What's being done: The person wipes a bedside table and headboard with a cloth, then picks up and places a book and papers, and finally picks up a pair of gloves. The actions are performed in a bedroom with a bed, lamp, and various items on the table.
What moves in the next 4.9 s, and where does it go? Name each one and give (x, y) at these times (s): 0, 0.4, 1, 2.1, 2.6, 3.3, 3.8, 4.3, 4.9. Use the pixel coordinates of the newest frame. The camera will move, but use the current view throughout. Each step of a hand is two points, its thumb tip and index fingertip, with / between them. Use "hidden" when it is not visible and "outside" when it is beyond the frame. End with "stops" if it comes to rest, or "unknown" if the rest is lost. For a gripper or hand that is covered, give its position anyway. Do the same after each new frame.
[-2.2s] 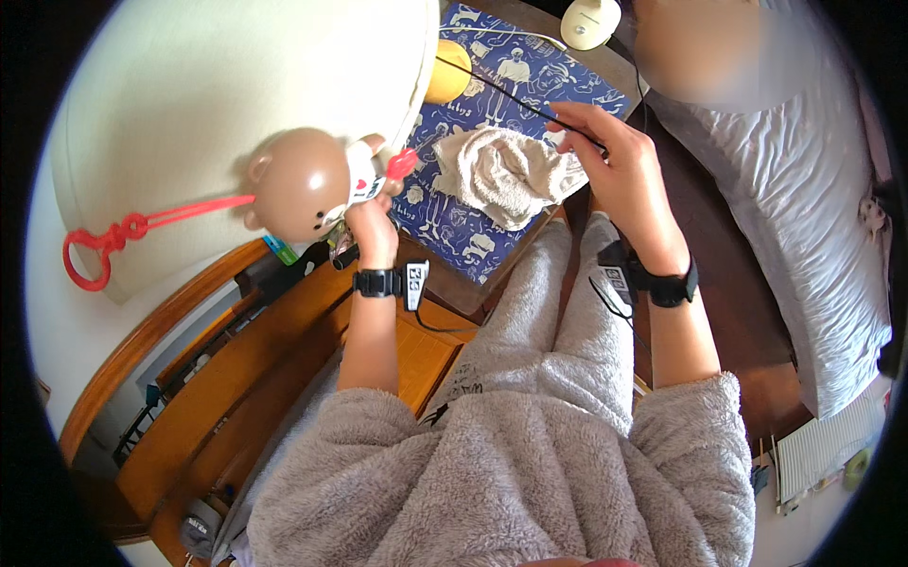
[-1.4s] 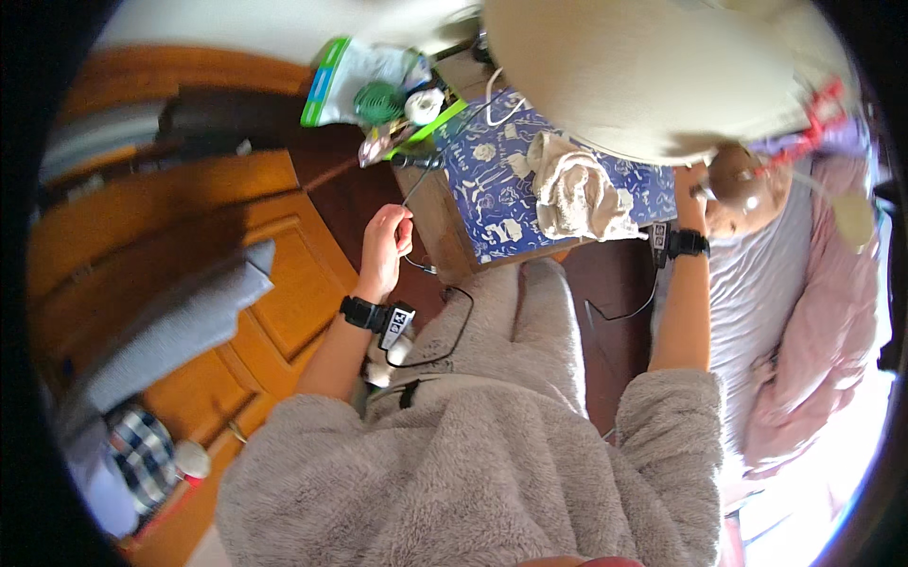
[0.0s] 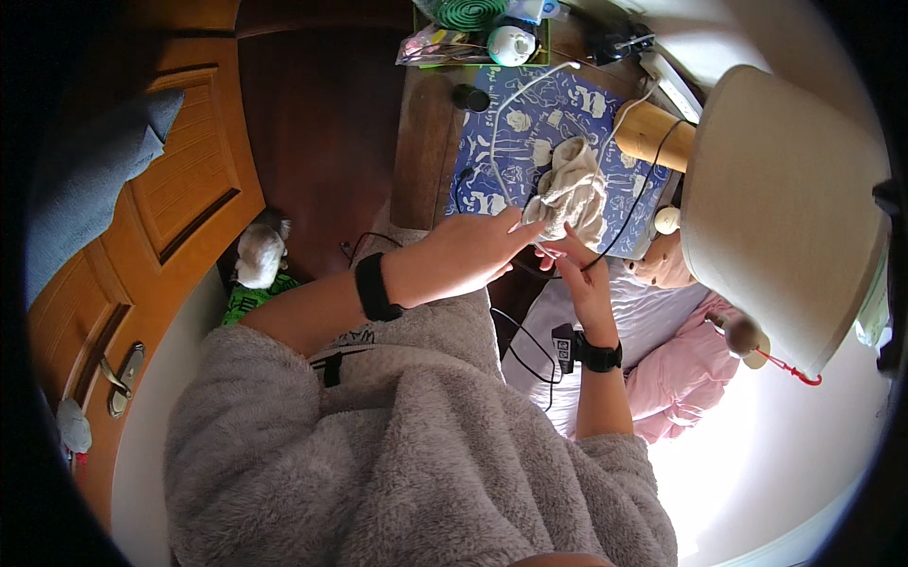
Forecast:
off-white cloth: (570, 191) (570, 191) (570, 191) (570, 191) (570, 191) (564, 201) (555, 180) (639, 128) (654, 96)
black cable: (589, 265) (575, 301) (561, 281) (709, 331) hidden hidden hidden hidden hidden
white charging cable: (508, 191) (600, 276) (586, 322) (681, 355) hidden hidden (655, 187) (601, 160) (520, 223)
left hand: (502, 259)/(523, 231) (520, 327)/(524, 309) (470, 317)/(473, 292) (632, 195)/(645, 186) (607, 166)/(609, 155) (598, 176)/(594, 166) (585, 153)/(582, 142) (518, 151)/(521, 133) (510, 150)/(512, 133)
right hand: (557, 256)/(541, 251) (598, 260)/(599, 238) (530, 306)/(517, 294) (721, 320)/(730, 302) (734, 142)/(735, 142) (573, 209)/(579, 196) (572, 209)/(581, 191) (649, 138)/(659, 125) (666, 94)/(679, 85)

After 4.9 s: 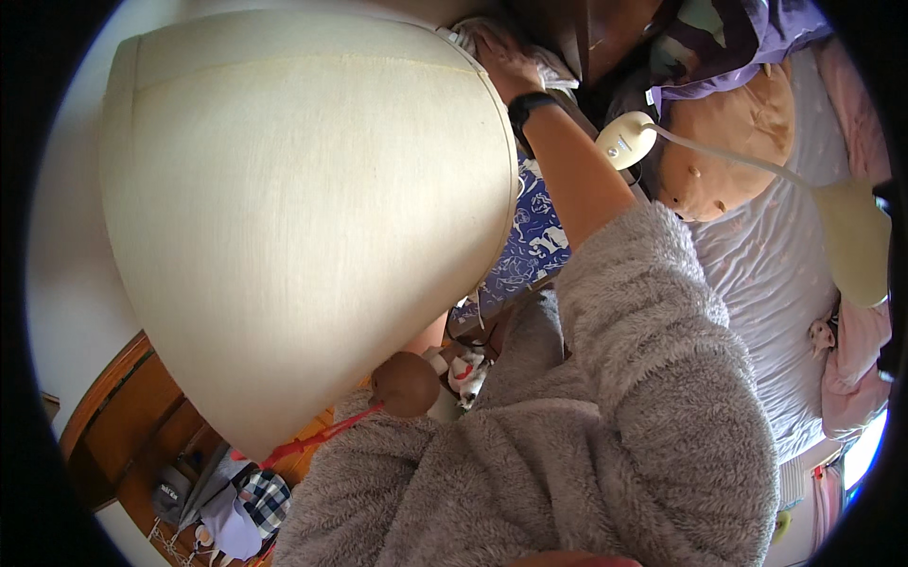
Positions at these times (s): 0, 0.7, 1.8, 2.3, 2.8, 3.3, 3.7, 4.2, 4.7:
off-white cloth: (504, 54) (535, 83) (556, 212) (606, 183) (558, 178) (535, 195) (539, 208) (539, 208) (511, 253)
black cable: hidden (489, 199) (494, 196) hidden hidden hidden (468, 224) (469, 226) (468, 216)
white charging cable: (475, 301) (501, 189) (489, 203) (468, 280) (471, 280) (473, 277) (463, 266) (464, 267) (460, 260)
left hand: (486, 226)/(467, 220) (484, 220)/(465, 214) (486, 219)/(467, 217) (432, 227)/(429, 242) (438, 230)/(436, 240) (443, 231)/(435, 234) (444, 230)/(439, 232) (445, 231)/(440, 230) (447, 225)/(437, 218)
right hand: (475, 60)/(473, 34) (545, 115)/(542, 79) (584, 234)/(572, 213) (627, 210)/(621, 183) (572, 215)/(566, 188) (537, 240)/(535, 207) (612, 185)/(609, 147) (607, 187)/(612, 148) (512, 271)/(500, 243)

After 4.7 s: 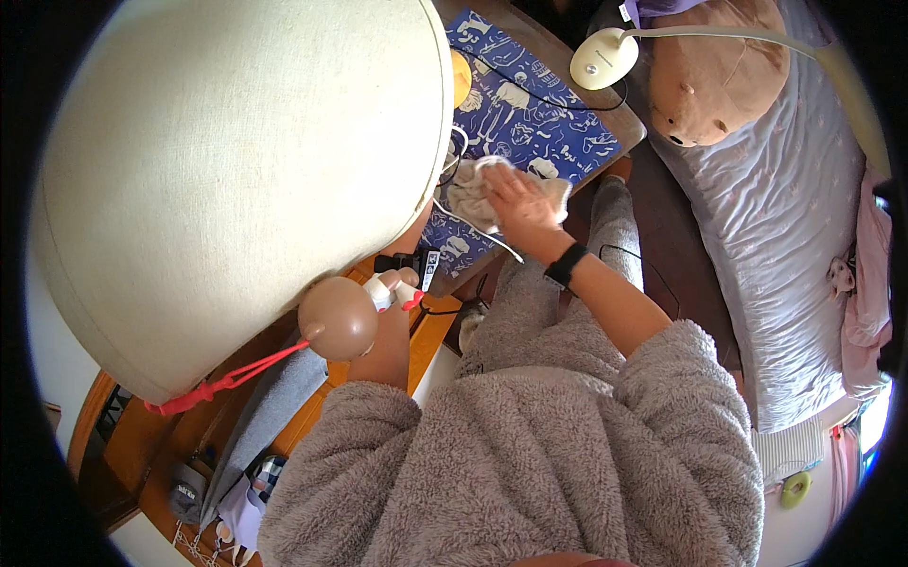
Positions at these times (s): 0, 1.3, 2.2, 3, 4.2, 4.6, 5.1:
off-white cloth: (499, 196) (537, 181) (514, 190) (514, 190) (535, 170) (551, 152) (534, 130)
black cable: (451, 163) (464, 191) (463, 196) (458, 182) (461, 199) (441, 180) (412, 195)
white charging cable: (447, 210) (452, 177) (448, 162) (443, 160) (438, 199) (443, 196) (446, 221)
table lamp with cream shade and wooden base: (255, 170) (255, 170) (239, 153) (320, 41) stops
left hand: (429, 174)/(419, 169) (446, 199)/(437, 183) (440, 108)/(416, 89) (415, 97)/(388, 82) (418, 141)/(399, 135) (455, 172)/(444, 176) (454, 204)/(449, 204)
right hand: (503, 216)/(487, 187) (532, 197)/(523, 170) (433, 110)/(438, 54) (487, 75)/(485, 45) (528, 173)/(521, 150) (528, 158)/(523, 108) (512, 129)/(502, 85)

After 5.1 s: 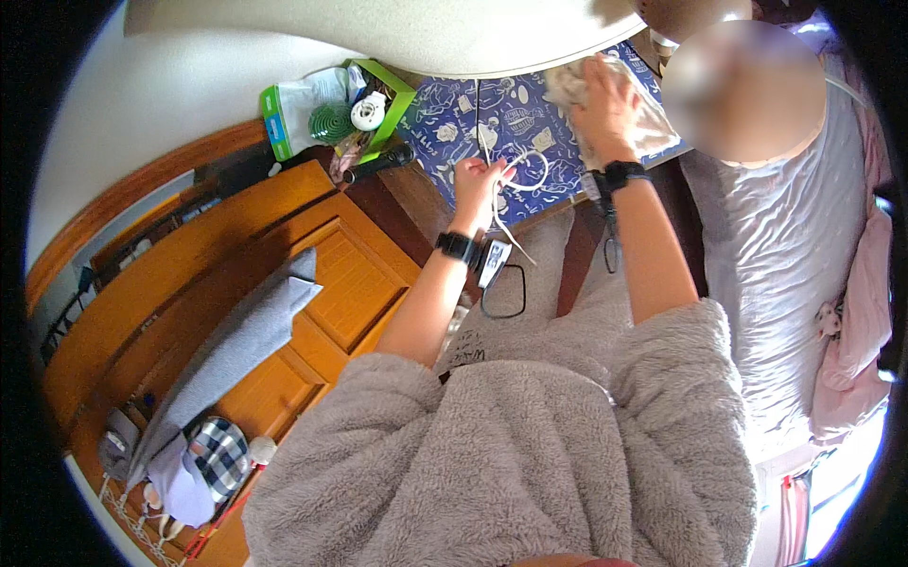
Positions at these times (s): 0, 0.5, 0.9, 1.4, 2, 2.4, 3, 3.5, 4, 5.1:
off-white cloth: (610, 106) (651, 149) (713, 212) (714, 268) (474, 197) (491, 165) (519, 128) (463, 105) (432, 96) (531, 150)
black cable: (480, 128) (535, 193) (594, 161) (625, 98) (556, 120) stops
white charging cable: (504, 167) (534, 212) (611, 201) (638, 124) (615, 133) stops
black flashlight: (379, 163) (379, 163) (379, 163) (379, 163) (379, 163) (379, 163) (381, 163) (346, 148) (348, 159) (364, 120)
green tray of small items: (352, 120) (352, 120) (352, 120) (352, 120) (352, 120) (371, 98) (373, 91) (370, 91) (356, 115) (374, 82)
left hand: (501, 160)/(493, 161) (542, 246)/(541, 243) (650, 220)/(640, 215) (687, 186)/(662, 175) (392, 168)/(369, 157) (402, 125)/(375, 109) (418, 151)/(392, 133) (369, 132)/(360, 133) (363, 158)/(353, 151) (379, 121)/(370, 117)
right hand: (577, 104)/(582, 60) (632, 163)/(619, 126) (724, 209)/(728, 189) (747, 267)/(757, 213) (500, 211)/(482, 186) (531, 167)/(509, 156) (535, 133)/(534, 88) (476, 93)/(450, 54) (440, 86)/(421, 47) (555, 154)/(559, 105)

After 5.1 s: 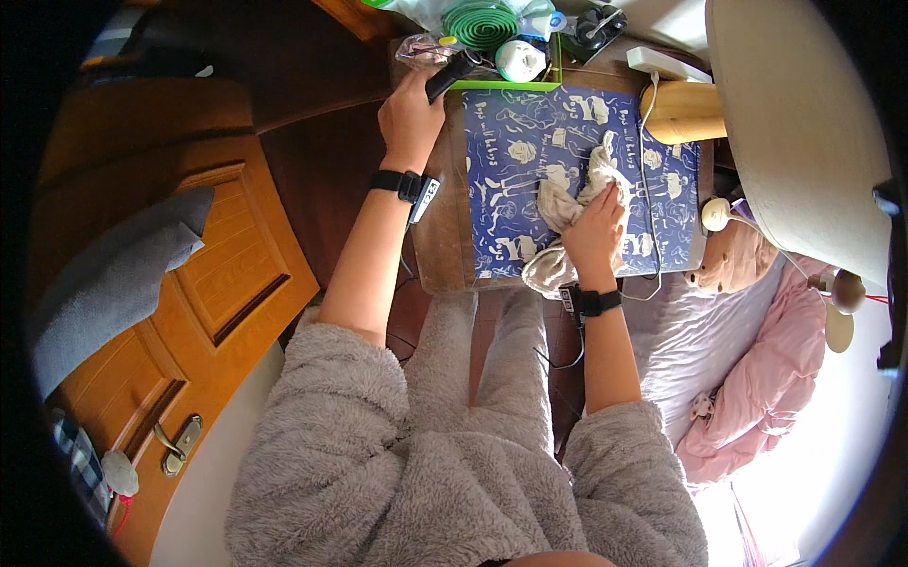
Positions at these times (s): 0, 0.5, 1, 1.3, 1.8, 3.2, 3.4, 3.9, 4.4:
off-white cloth: (579, 213) (573, 207) (582, 258) (583, 259) (573, 223) (604, 238) (551, 178) (609, 271) (463, 277)
black flashlight: (450, 74) (466, 124) (643, 75) (654, 70) (646, 83) stops
green tray of small items: (494, 45) (538, 96) stops
black alarm clock: (594, 31) (594, 31) (594, 31) (594, 31) (598, 22) (534, 223) stops
left hand: (445, 85)/(435, 73) (502, 118)/(491, 117) (656, 82)/(642, 73) (657, 90)/(645, 71) (604, 39)/(582, 18) (532, 239)/(514, 207) (527, 241)/(505, 212) (527, 255)/(500, 231) (467, 261)/(461, 233)
right hand: (581, 222)/(615, 186) (567, 222)/(607, 181) (568, 229)/(594, 200) (569, 228)/(596, 194) (571, 232)/(601, 183) (611, 236)/(621, 194) (587, 210)/(566, 183) (605, 264)/(615, 233) (546, 284)/(573, 231)

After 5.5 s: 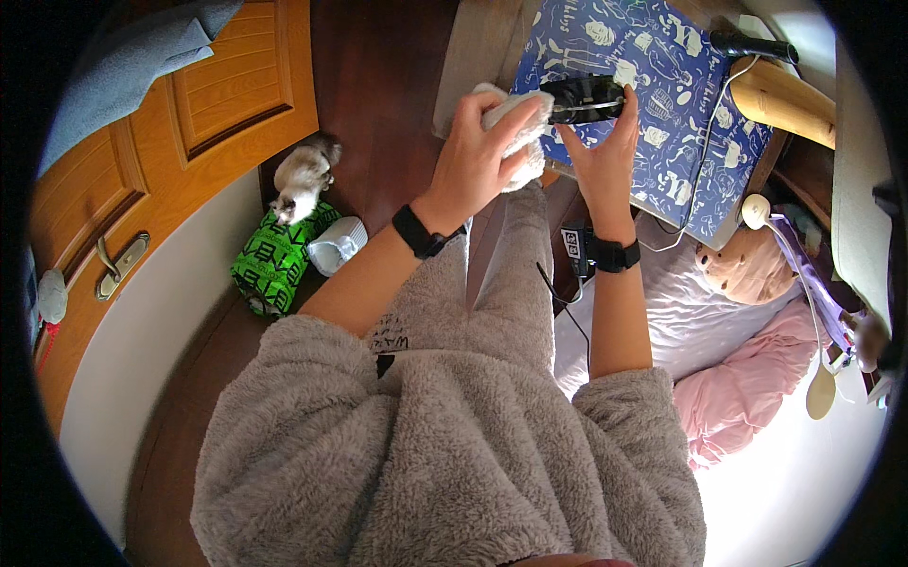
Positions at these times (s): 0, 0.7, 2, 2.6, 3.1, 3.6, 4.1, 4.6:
off-white cloth: (514, 135) (496, 132) (512, 67) (486, 101) (486, 106) (488, 111) (485, 118) (483, 117)
left hand: (523, 150)/(539, 106) (499, 131)/(531, 98) (513, 93)/(566, 81) (525, 150)/(557, 109) (534, 143)/(562, 103) (525, 160)/(551, 116) (513, 170)/(549, 131) (503, 151)/(539, 109)
right hand: (560, 127)/(628, 89) (560, 126)/(629, 87) (559, 126)/(629, 88) (562, 125)/(631, 88) (562, 126)/(630, 88) (561, 123)/(628, 85) (560, 124)/(627, 83) (556, 125)/(649, 90)

